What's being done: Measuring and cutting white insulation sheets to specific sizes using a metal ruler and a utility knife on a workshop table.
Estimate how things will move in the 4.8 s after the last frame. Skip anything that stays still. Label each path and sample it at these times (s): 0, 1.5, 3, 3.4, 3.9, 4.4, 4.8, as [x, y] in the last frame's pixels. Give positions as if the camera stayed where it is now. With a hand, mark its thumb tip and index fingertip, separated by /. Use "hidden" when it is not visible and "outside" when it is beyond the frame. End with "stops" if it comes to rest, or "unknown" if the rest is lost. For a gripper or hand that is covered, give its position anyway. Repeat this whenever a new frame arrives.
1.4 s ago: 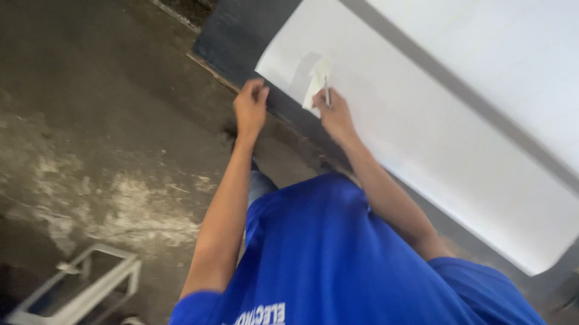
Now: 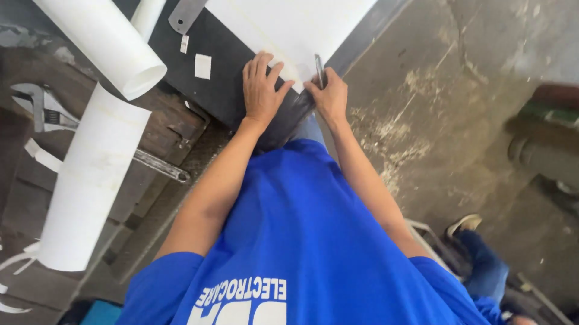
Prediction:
left hand: [293, 77]/[281, 66] [293, 83]/[281, 72] [293, 86]/[280, 73] [295, 86]/[281, 73] [295, 86]/[281, 72] [288, 77]/[277, 72] [283, 83]/[276, 78]
right hand: [306, 83]/[319, 87] [307, 88]/[319, 90] [305, 90]/[319, 92] [305, 90]/[320, 93] [305, 89]/[321, 91] [304, 89]/[321, 92] [300, 94]/[312, 88]

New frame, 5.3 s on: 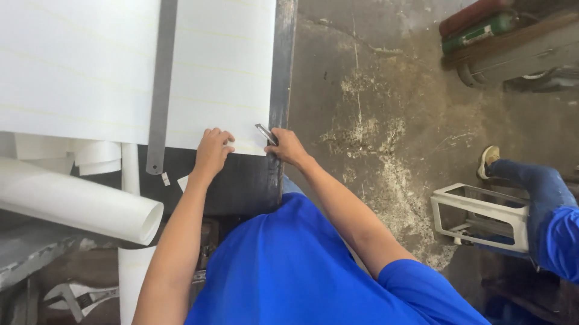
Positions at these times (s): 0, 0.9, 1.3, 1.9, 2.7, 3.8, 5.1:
metal utility knife: [267, 135] [270, 129] [270, 129] [270, 128] [270, 130] [273, 127] [230, 170]
left hand: [232, 149]/[232, 143] [232, 142]/[231, 141] [232, 142]/[231, 141] [233, 142]/[231, 141] [229, 143]/[227, 143] [236, 142]/[226, 133] [240, 144]/[229, 130]
right hand: [265, 149]/[271, 141] [268, 146]/[282, 139] [268, 145]/[282, 139] [269, 145]/[282, 138] [268, 146]/[282, 139] [269, 144]/[284, 136] [236, 164]/[232, 171]

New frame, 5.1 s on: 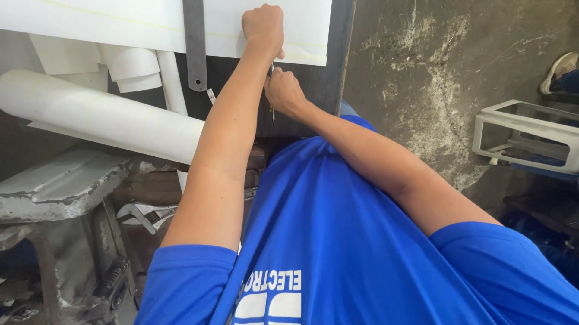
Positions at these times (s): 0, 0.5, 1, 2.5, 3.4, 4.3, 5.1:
metal utility knife: [272, 90] [271, 89] [275, 89] outside [303, 12] stops
small folded white insulation strip: [302, 55] [303, 54] [304, 53] [289, 7] [287, 37] stops
left hand: [284, 57]/[271, 39] [285, 53]/[272, 39] [287, 53]/[275, 38] [277, 56]/[281, 60] [259, 50]/[261, 48] [247, 52]/[247, 54] [253, 51]/[248, 54]
right hand: [278, 82]/[274, 91] [272, 90]/[272, 85] [276, 88]/[273, 83] [299, 6]/outside [296, 34]/outside stops

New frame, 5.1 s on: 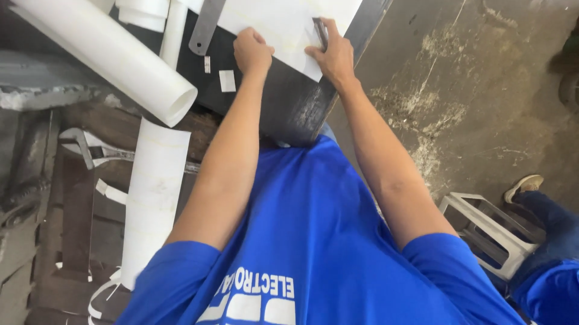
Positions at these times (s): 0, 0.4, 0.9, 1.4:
metal utility knife: [321, 32] [321, 44] [364, 54] outside
small folded white insulation strip: [294, 47] [294, 47] [315, 61] outside
left hand: [267, 48]/[261, 48] [278, 76]/[275, 67] [310, 72]/[301, 58] outside
right hand: [307, 48]/[319, 21] [310, 59]/[321, 44] [356, 68]/[357, 62] outside

